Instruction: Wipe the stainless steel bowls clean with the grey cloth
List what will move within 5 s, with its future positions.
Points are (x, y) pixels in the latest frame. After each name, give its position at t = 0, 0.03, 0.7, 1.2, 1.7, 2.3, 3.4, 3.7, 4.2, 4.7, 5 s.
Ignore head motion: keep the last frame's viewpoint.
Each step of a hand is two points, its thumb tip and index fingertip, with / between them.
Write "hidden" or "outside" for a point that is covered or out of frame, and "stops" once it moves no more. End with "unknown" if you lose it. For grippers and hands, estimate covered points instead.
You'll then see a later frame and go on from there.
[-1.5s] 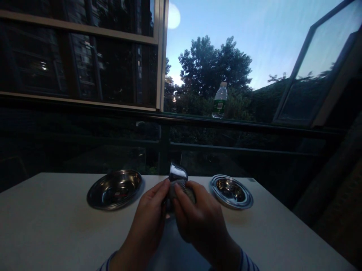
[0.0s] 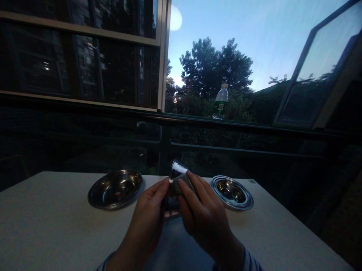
small stainless steel bowl: (176, 188) (176, 188) (173, 189) (176, 192) (178, 195) (179, 196) (172, 188) (173, 189) (174, 186) (175, 188) (176, 195)
grey cloth: (186, 187) (186, 188) (180, 199) (182, 197) (188, 193) (190, 192) (177, 204) (187, 193) (182, 200) (188, 193) (192, 194)
left hand: (172, 179)/(177, 178) (171, 179)/(176, 178) (165, 178)/(172, 179) (168, 177)/(177, 183) (174, 182)/(179, 191) (173, 181)/(177, 196) (166, 178)/(170, 184) (167, 177)/(171, 183) (167, 177)/(171, 182) (174, 181)/(178, 184) (173, 180)/(177, 188)
right hand: (183, 196)/(177, 182) (182, 197)/(176, 183) (177, 205)/(169, 191) (181, 203)/(173, 189) (185, 201)/(178, 186) (189, 200)/(181, 186) (175, 215)/(163, 200) (184, 202)/(176, 188) (181, 209)/(169, 196) (189, 198)/(180, 185) (189, 201)/(180, 188)

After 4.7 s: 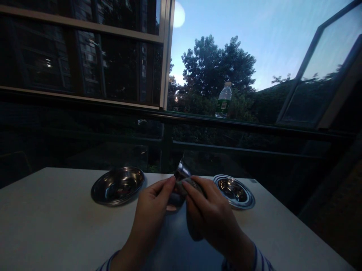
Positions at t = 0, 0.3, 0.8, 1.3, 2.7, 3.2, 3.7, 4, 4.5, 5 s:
small stainless steel bowl: (178, 185) (179, 192) (178, 192) (181, 194) (185, 200) (181, 197) (187, 201) (181, 199) (175, 194) (176, 190)
grey cloth: (191, 190) (195, 192) (191, 193) (186, 201) (201, 194) (180, 204) (201, 195) (195, 191) (188, 194) (187, 193)
left hand: (177, 179)/(180, 182) (176, 178)/(180, 186) (175, 178)/(181, 186) (171, 175)/(182, 188) (176, 179)/(186, 194) (168, 179)/(176, 189) (182, 184)/(188, 197) (180, 182)/(185, 190) (172, 176)/(178, 180) (172, 174)/(179, 182)
right hand: (192, 196)/(183, 182) (192, 198)/(183, 186) (189, 201)/(180, 188) (183, 207)/(175, 193) (199, 191)/(193, 178) (174, 218)/(164, 202) (198, 191)/(192, 178) (193, 196)/(184, 181) (185, 204)/(177, 190) (185, 204)/(177, 191)

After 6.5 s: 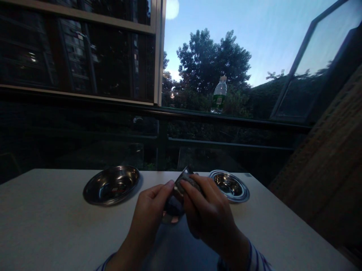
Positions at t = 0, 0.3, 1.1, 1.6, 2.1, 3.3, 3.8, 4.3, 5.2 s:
small stainless steel bowl: (178, 196) (179, 198) (181, 199) (178, 194) (177, 196) (175, 186) (175, 186) (175, 186) (175, 183)
grey cloth: (192, 190) (195, 189) (199, 192) (179, 200) (201, 187) (193, 183) (194, 189) (196, 191) (192, 189)
left hand: (176, 182)/(179, 195) (178, 184)/(180, 198) (179, 185)/(180, 200) (172, 179)/(176, 185) (173, 177)/(180, 183) (168, 175)/(177, 175) (170, 176)/(177, 183) (167, 178)/(175, 186) (164, 175)/(171, 184)
right hand: (188, 195)/(180, 181) (191, 193)/(183, 180) (197, 187)/(189, 175) (174, 214)/(165, 198) (200, 185)/(192, 172) (190, 194)/(182, 180) (192, 192)/(184, 179) (194, 192)/(187, 180) (188, 205)/(180, 191)

